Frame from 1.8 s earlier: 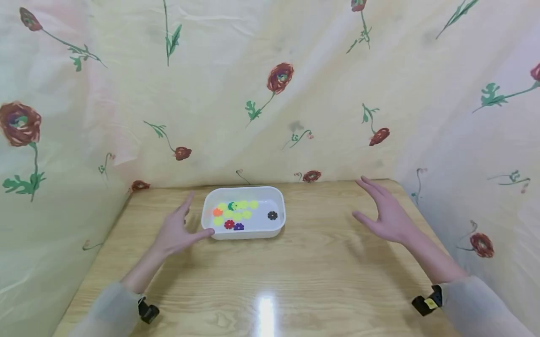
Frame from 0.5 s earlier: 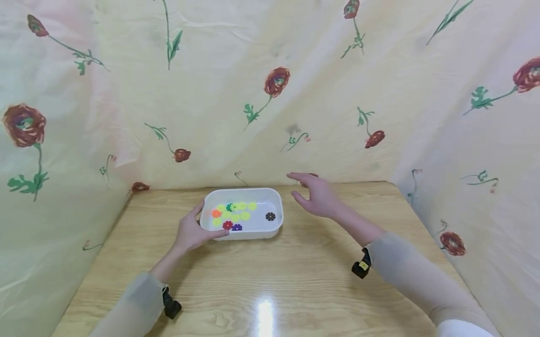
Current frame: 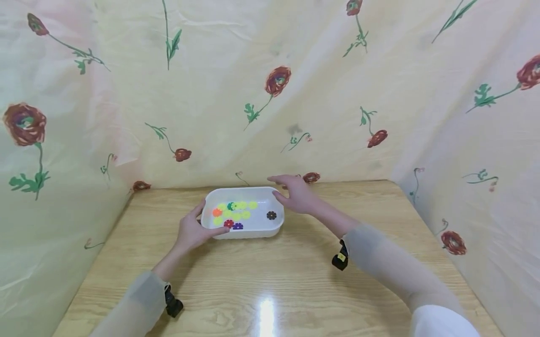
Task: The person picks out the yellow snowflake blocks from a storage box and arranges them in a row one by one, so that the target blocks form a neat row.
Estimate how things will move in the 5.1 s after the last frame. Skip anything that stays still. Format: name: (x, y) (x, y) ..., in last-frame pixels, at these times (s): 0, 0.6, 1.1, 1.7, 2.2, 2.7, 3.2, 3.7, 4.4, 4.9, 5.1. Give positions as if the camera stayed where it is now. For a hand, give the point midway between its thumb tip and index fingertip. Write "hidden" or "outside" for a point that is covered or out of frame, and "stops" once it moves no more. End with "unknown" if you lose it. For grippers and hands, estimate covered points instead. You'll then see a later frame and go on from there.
yellow snowflake block: (246, 214) (246, 214) (246, 214) (246, 214) (245, 214) (249, 212) (271, 189) (290, 187) (301, 193) (301, 200) (301, 202)
right hand: (280, 185) (262, 193) (251, 204) (250, 211) (251, 217) (256, 215) (276, 191) (298, 189) (308, 194) (309, 201) (308, 203)

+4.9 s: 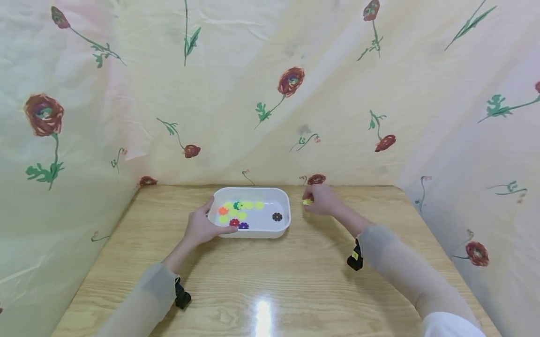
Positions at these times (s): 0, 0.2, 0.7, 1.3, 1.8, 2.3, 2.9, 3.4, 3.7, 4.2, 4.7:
yellow snowflake block: (307, 202) (306, 204) (303, 210) stops
right hand: (314, 203) (314, 205) (311, 211) (311, 215) (310, 214) (309, 199) (299, 188) (288, 185) (282, 187) (272, 190) (263, 193)

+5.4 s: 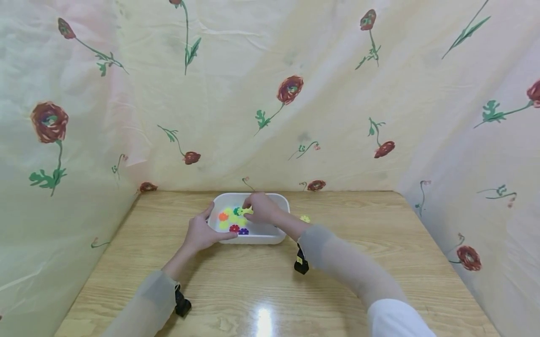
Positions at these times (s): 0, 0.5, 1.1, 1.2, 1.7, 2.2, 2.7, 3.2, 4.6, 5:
yellow snowflake block: (242, 222) (242, 222) (241, 223) (242, 223) (242, 223) (242, 219) (242, 216) (243, 212) (287, 188) (295, 189)
right hand: (252, 212) (246, 220) (246, 226) (247, 226) (247, 225) (247, 225) (246, 226) (250, 215) (292, 191) (301, 191)

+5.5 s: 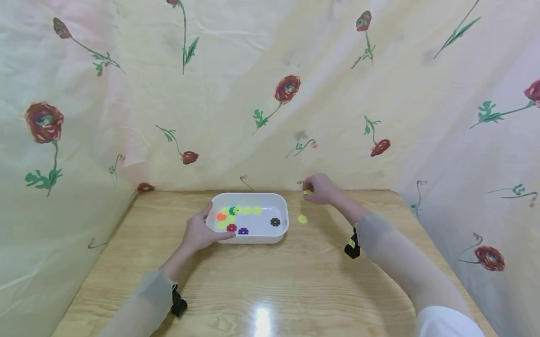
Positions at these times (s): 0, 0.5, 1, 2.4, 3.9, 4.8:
yellow snowflake block: (308, 192) (315, 200) (316, 210) (312, 219) hidden (314, 220)
right hand: (314, 194) (322, 202) (324, 212) (320, 221) (266, 202) (265, 217)

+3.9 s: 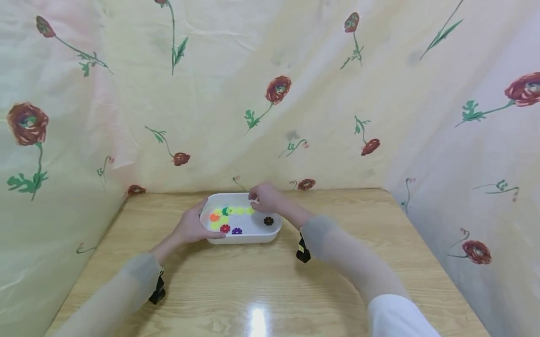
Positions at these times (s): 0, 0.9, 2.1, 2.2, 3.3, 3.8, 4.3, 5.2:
yellow snowflake block: (251, 211) (250, 211) (280, 197) (287, 196) (320, 205) (320, 212) (316, 217) (314, 218)
right hand: (259, 202) (258, 217) (285, 200) (292, 199) (326, 207) (326, 214) (323, 219) (323, 219)

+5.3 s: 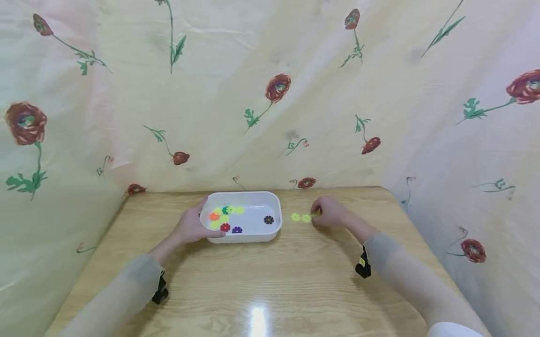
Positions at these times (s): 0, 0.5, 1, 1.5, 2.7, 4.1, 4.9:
yellow snowflake block: (240, 210) (240, 210) (240, 210) (240, 210) (240, 211) (258, 201) (281, 194)
right hand: (321, 215) (297, 192) (271, 193) (260, 198) (249, 216) (264, 205) (289, 196)

